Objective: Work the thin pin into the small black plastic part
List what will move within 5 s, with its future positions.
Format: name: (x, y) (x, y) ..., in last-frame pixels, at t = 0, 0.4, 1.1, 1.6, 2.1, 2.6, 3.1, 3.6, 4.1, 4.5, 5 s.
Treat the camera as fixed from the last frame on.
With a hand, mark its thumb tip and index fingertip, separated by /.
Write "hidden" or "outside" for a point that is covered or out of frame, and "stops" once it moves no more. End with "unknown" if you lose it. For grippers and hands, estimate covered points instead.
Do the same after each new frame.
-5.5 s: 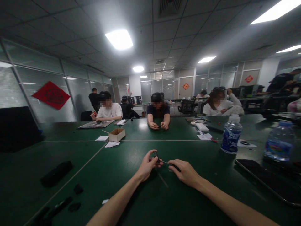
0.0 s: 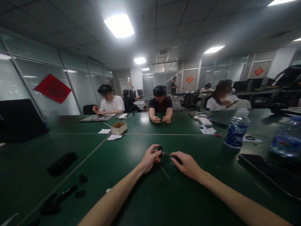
left hand: (162, 151)/(160, 147) (159, 151)/(159, 149) (158, 156)/(158, 149) (158, 156)/(159, 150) (159, 155)/(160, 150) (164, 157)/(163, 151) (163, 152)/(161, 151) (164, 155)/(160, 153) (163, 156)/(161, 151) (162, 153)/(159, 149) (158, 150)/(157, 144)

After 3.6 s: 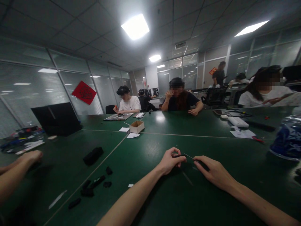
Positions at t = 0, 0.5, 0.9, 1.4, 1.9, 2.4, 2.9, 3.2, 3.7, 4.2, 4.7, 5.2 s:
left hand: (186, 158)/(181, 154) (185, 159)/(182, 153) (183, 154)/(179, 150) (178, 151)/(177, 145) (179, 156)/(179, 147) (179, 157)/(180, 148) (180, 156)/(180, 146) (179, 156)/(179, 145) (180, 151)/(179, 145) (183, 153)/(183, 147) stops

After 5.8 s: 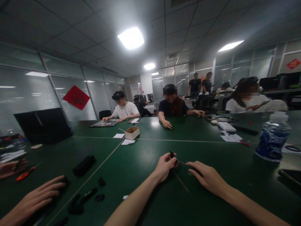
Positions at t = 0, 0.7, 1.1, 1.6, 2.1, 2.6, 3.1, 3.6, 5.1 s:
small black plastic part: (173, 156) (174, 158) stops
thin metal pin tool with black handle: (190, 167) (192, 170) (192, 170) (192, 169) (192, 170) (192, 170) (192, 171) (194, 174) (193, 171)
left hand: (177, 159)/(177, 155) (178, 160)/(178, 155) (178, 164)/(178, 154) (178, 163)/(178, 154) (179, 162)/(178, 155) (177, 158)/(178, 154) (179, 160)/(180, 157) (180, 161)/(182, 161) (179, 159)/(180, 157)
right hand: (191, 170)/(185, 165) (191, 173)/(186, 168) (191, 172)/(187, 167) (191, 171)/(187, 167) (192, 172)/(187, 168) (192, 172)/(187, 168) (193, 173)/(187, 169) (193, 175)/(188, 171) (192, 171)/(192, 174)

